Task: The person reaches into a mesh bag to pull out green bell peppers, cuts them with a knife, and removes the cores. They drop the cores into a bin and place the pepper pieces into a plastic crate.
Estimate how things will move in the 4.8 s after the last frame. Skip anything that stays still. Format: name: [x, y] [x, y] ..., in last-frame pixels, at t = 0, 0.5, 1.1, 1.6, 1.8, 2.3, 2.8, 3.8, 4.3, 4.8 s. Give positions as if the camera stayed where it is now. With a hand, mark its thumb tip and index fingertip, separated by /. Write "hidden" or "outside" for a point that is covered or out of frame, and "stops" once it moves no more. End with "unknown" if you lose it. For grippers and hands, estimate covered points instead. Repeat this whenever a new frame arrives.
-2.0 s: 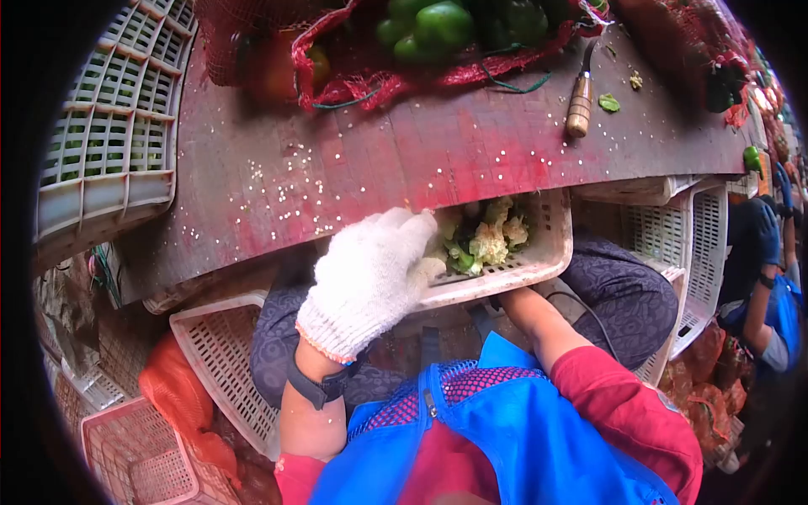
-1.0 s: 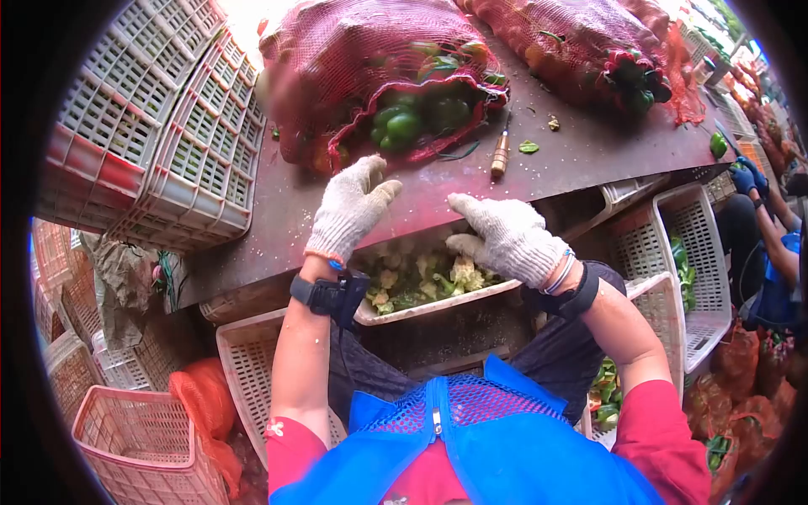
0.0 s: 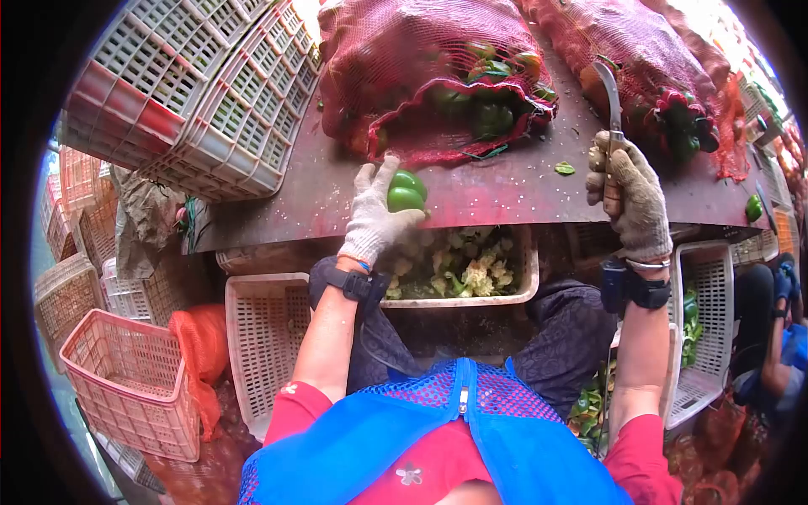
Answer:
curved knife with wooden handle: [615, 136] [449, 198] [458, 189] [508, 233] [502, 186] [474, 140] [496, 155] [428, 188] [449, 174] [481, 156]
green bell pepper: [405, 193] [422, 190] [429, 173] [436, 176] [439, 174] [444, 181] [436, 190] [401, 211] [398, 227] [278, 277]
left hand: [418, 219]/[387, 159] [428, 221]/[399, 177] [442, 193]/[403, 160] [447, 195]/[412, 164] [453, 198]/[415, 160] [448, 216]/[427, 185] [421, 219]/[416, 192] [396, 219]/[390, 202] [372, 223]/[399, 194] [283, 274]/[274, 252]
right hand: [614, 147]/[599, 143] [441, 220]/[452, 204] [448, 201]/[463, 192] [498, 243]/[512, 238] [478, 205]/[504, 195] [443, 155]/[478, 151] [454, 173]/[475, 161] [401, 224]/[415, 199] [421, 212]/[413, 194] [432, 181]/[439, 167]

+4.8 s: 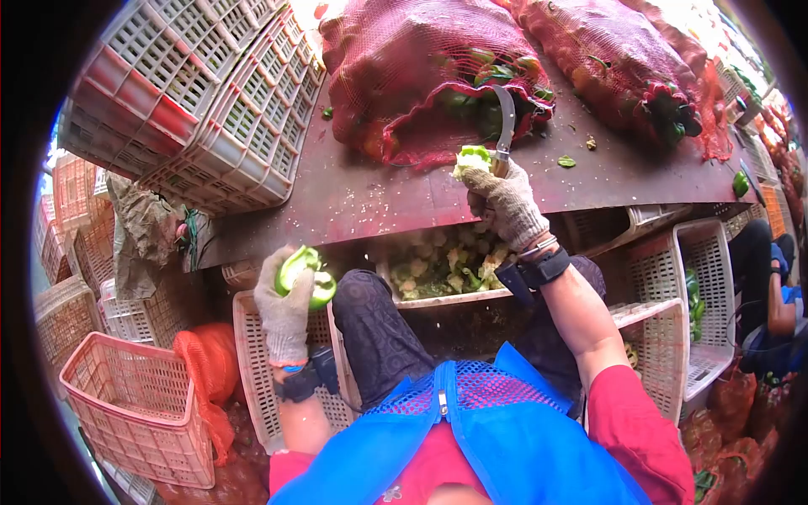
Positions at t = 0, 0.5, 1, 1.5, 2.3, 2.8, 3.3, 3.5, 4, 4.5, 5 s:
curved knife with wooden handle: [502, 149] [478, 176] [468, 202] [487, 216] [567, 167] [483, 171] [469, 173] [453, 189] [447, 177] [498, 176] [540, 196]
green bell pepper: hidden hidden hidden hidden [467, 102] [443, 198] [410, 189] [414, 202] [406, 212] [398, 226] [666, 333]
left hand: [313, 273]/[301, 252] [432, 199]/[434, 192] [431, 213]/[440, 214] [369, 201]/[372, 190] [491, 110]/[467, 95] [457, 221]/[434, 164] [421, 198]/[400, 171] [415, 215]/[399, 184] [398, 218]/[387, 201] [370, 218]/[394, 207] [591, 241]/[584, 199]
right hand: [462, 172]/[466, 160] [451, 213]/[458, 192] [448, 236]/[449, 216] [477, 234]/[490, 220] [547, 181]/[548, 181] [461, 187]/[461, 183] [447, 187]/[454, 188] [435, 202]/[447, 197] [430, 199]/[431, 199] [469, 194]/[469, 189] [518, 203]/[514, 204]

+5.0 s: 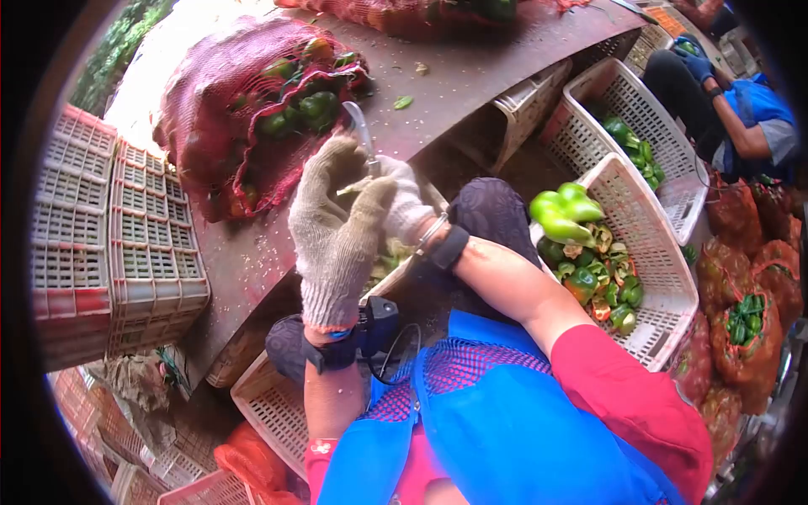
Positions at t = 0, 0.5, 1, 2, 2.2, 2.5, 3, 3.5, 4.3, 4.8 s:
curved knife with wooden handle: [370, 157] [351, 188] [363, 158] [384, 147] [381, 147] [345, 167] [333, 178] [378, 149] [299, 205] [292, 193]
green bell pepper: [318, 110] [318, 110] [318, 110] [322, 102] [322, 114] [319, 189] [305, 225] [263, 249] [288, 232] [290, 217]
left hand: [385, 180]/[355, 145] [346, 218]/[346, 209] [299, 283]/[316, 276] [330, 112]/[305, 96] [324, 125]/[299, 109] [311, 189]/[304, 175] [278, 244]/[297, 230] [245, 260]/[262, 235] [269, 252]/[270, 225] [291, 223]/[275, 223]
right hand: [352, 178]/[352, 181] [344, 214]/[344, 216] [351, 184]/[356, 187] [356, 166]/[358, 167] [352, 166]/[355, 165] [317, 210]/[335, 165] [315, 197]/[311, 199] [356, 159]/[353, 164] [296, 239]/[299, 221] [295, 224]/[293, 218]

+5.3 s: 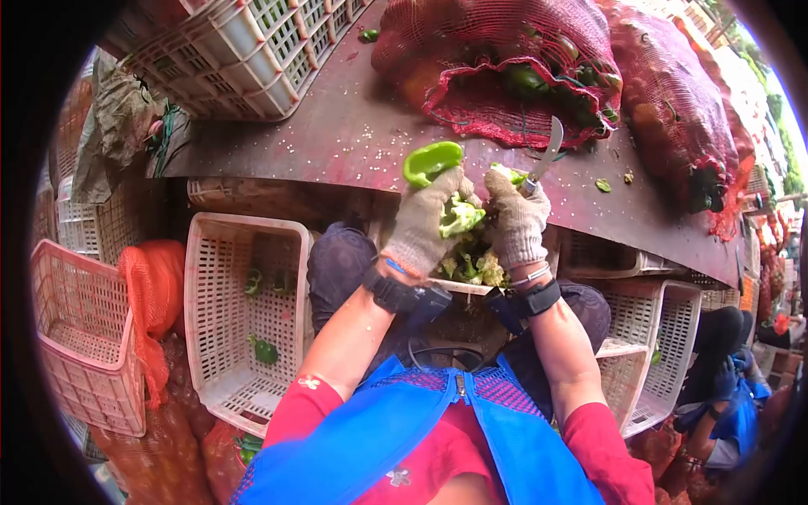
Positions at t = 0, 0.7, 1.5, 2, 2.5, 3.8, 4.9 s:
curved knife with wooden handle: [535, 175] [577, 187] [656, 208] [659, 213] [619, 199] [543, 174] [556, 137]
green plastic tie string: [550, 156] [550, 156] [554, 156] [568, 184] [420, 290] [159, 131] hidden
green bell pepper: hidden hidden hidden hidden [512, 127] [512, 127] [467, 124]
left hand: [456, 173]/[462, 174] [469, 137]/[471, 109] [595, 132]/[581, 107] [565, 226]/[561, 230] [262, 212]/[292, 211] [168, 150]/[168, 152] [501, 144]/[489, 106]
right hand: [493, 171]/[499, 169] [551, 193]/[548, 189] [638, 193]/[630, 189] [642, 198]/[634, 197] [594, 188]/[593, 188] [516, 175]/[521, 168] [533, 140]/[546, 131]

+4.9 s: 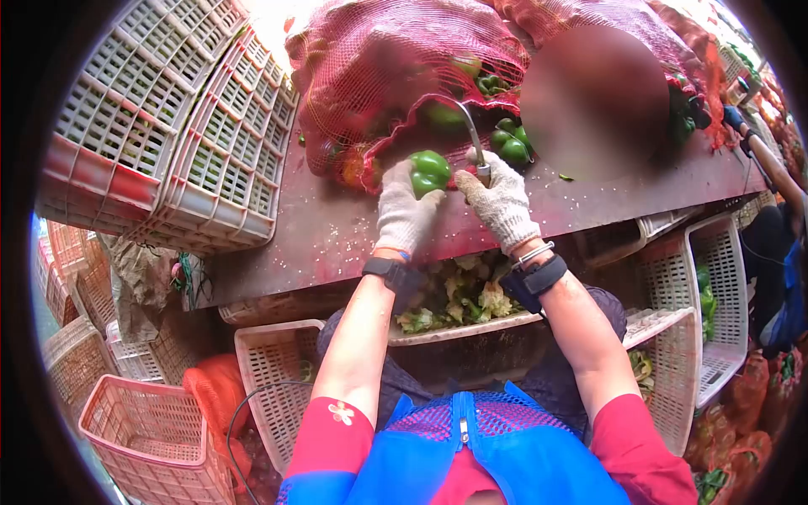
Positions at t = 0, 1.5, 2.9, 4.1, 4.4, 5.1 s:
curved knife with wooden handle: [481, 162] [437, 201] [430, 241] [465, 176] [445, 261] [451, 285]
green bell pepper: [427, 173] [433, 224] [393, 258] [453, 190] [429, 246] [293, 345]
left hand: [437, 194]/[411, 165] [427, 262]/[397, 236] [368, 290]/[353, 261] [304, 328]/[293, 306] [418, 274]/[396, 251] [302, 355]/[289, 334]
right hand: [458, 178]/[471, 160] [412, 226]/[441, 211] [398, 260]/[412, 251] [441, 193]/[452, 197] [419, 277]/[429, 272] [445, 314]/[460, 295]

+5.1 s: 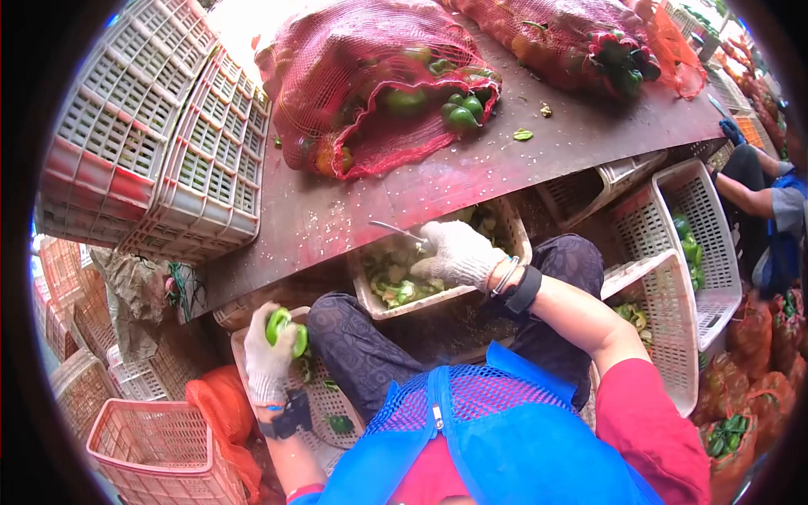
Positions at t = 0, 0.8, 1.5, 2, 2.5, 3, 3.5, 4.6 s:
curved knife with wooden handle: [420, 240] [528, 159] [433, 191] [718, 214] [423, 216] [455, 251] [399, 156] [405, 208]
green bell pepper: [462, 112] [464, 126] [386, 223] [387, 217] [388, 212] [388, 206] [392, 204] [387, 222]
left hand: [291, 327]/[278, 309] [473, 143]/[451, 112] [399, 243]/[366, 211] [400, 237]/[363, 203] [401, 238]/[363, 203] [398, 229]/[363, 195] [401, 225]/[371, 200] [376, 222]/[376, 205]
right hand: [418, 267]/[431, 250] [500, 168]/[498, 166] [438, 201]/[434, 196] [707, 221]/[708, 215] [422, 236]/[429, 224] [451, 265]/[461, 257] [382, 182]/[409, 171] [388, 235]/[402, 227]

